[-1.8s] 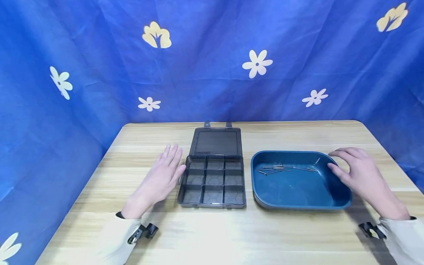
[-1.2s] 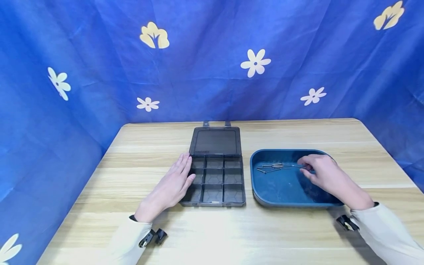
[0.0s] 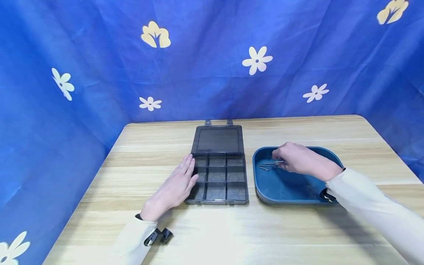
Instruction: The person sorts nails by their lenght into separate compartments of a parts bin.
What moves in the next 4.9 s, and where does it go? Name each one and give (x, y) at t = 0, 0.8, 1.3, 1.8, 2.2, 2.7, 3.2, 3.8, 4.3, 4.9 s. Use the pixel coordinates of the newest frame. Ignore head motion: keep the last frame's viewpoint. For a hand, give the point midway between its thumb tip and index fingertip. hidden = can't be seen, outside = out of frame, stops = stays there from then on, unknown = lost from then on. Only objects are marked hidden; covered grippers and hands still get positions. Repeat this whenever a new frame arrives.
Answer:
long steel nail: hidden hidden hidden hidden (274, 160) (271, 160) (259, 172) (233, 184) (236, 191) (241, 198)
right hand: (267, 165) (265, 168) (269, 167) (272, 167) (272, 165) (269, 164) (252, 176) (225, 186) (230, 195) (237, 203)

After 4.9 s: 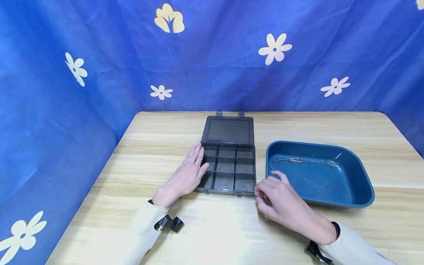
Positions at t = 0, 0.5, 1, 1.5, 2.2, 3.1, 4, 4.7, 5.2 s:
long steel nail: (252, 194) (242, 178) (239, 186) stops
long steel nail: hidden hidden hidden hidden hidden hidden (296, 157) (288, 154) (267, 160)
right hand: (248, 198) (241, 183) (240, 182) (271, 161) (296, 157) (293, 164) (291, 162) (283, 159) (264, 164)

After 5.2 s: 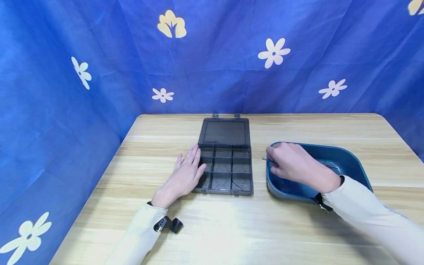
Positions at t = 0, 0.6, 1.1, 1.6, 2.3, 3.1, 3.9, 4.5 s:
long steel nail: (267, 160) (247, 175) (236, 179) (236, 184) (242, 181) stops
right hand: (265, 164) (241, 179) (231, 183) (229, 184) (261, 155) (279, 162) (277, 165) (281, 165)

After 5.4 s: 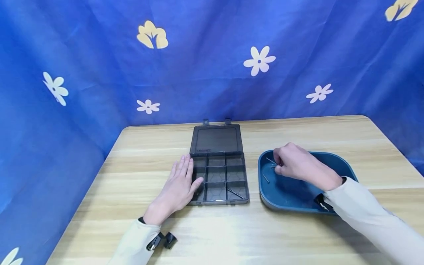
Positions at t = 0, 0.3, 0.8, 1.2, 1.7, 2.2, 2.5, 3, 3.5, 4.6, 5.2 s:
long steel nail: (272, 161) (268, 163) (253, 168) (232, 181) (229, 188) (231, 190) (233, 194) stops
right hand: (267, 167) (264, 168) (249, 173) (229, 185) (225, 194) (225, 193) (226, 185) (236, 177) (267, 159) (296, 171) (296, 172)

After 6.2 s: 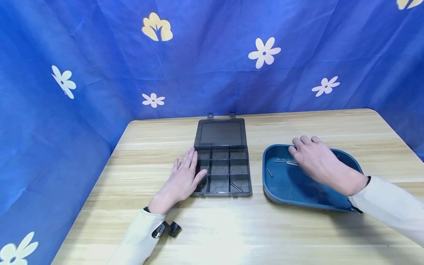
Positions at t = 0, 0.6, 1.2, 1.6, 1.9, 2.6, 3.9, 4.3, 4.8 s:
long steel nail: hidden hidden hidden (235, 175) (234, 179) (238, 185) stops
right hand: (287, 154) (265, 161) (242, 172) (230, 179) (227, 183) (230, 178) (273, 155) (279, 156) (285, 156)

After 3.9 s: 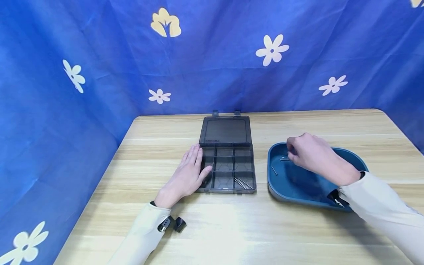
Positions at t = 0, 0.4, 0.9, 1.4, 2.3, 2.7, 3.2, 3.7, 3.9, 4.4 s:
long steel nail: (300, 163) (300, 163) (300, 163) (300, 163) (295, 157) (294, 159) (299, 160) (295, 154) (288, 151) (263, 161)
right hand: (279, 153) (284, 154) (291, 155) (296, 165) (288, 162) (290, 163) (300, 164) (294, 160) (286, 159) (261, 168)

